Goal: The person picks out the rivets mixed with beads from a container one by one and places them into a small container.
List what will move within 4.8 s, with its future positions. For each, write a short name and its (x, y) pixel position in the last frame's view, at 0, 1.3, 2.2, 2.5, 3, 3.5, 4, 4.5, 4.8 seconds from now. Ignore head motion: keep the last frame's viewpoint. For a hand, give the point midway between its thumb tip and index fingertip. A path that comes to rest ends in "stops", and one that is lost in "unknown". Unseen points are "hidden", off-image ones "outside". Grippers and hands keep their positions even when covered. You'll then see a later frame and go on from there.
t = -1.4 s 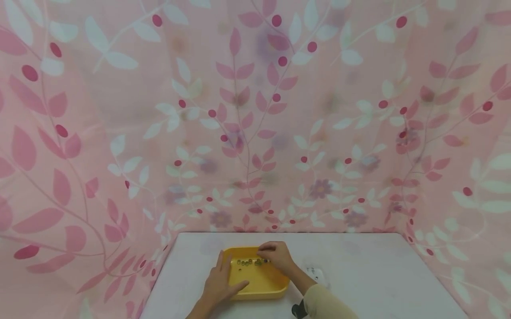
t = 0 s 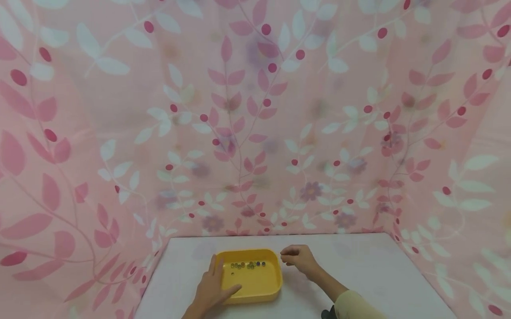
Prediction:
small metal rivet: (281, 257) (304, 259) (312, 265) (311, 266) (310, 266) hidden hidden hidden hidden
right hand: (279, 257) (303, 259) (312, 266) (312, 266) (312, 266) (311, 257) (302, 245) (286, 249) (282, 249)

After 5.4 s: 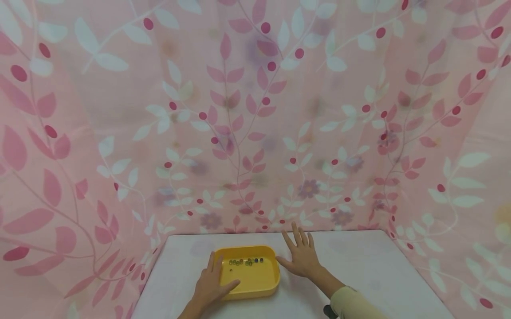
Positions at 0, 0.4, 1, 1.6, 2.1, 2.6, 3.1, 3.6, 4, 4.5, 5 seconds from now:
right hand: (278, 245) (270, 247) (253, 253) (239, 259) (232, 265) (227, 272) (227, 275) (227, 279) (229, 274) (228, 277) (229, 279)

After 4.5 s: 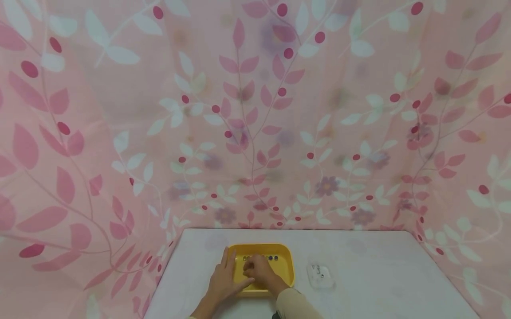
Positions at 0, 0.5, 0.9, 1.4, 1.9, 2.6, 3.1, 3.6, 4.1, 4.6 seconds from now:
small metal rivet: hidden hidden (245, 272) (255, 257) (283, 245) (314, 248) (328, 255) (325, 262) (324, 263) (322, 264)
right hand: (241, 274) (242, 275) (243, 275) (254, 256) (281, 245) (313, 248) (328, 255) (325, 262) (323, 263) (322, 264)

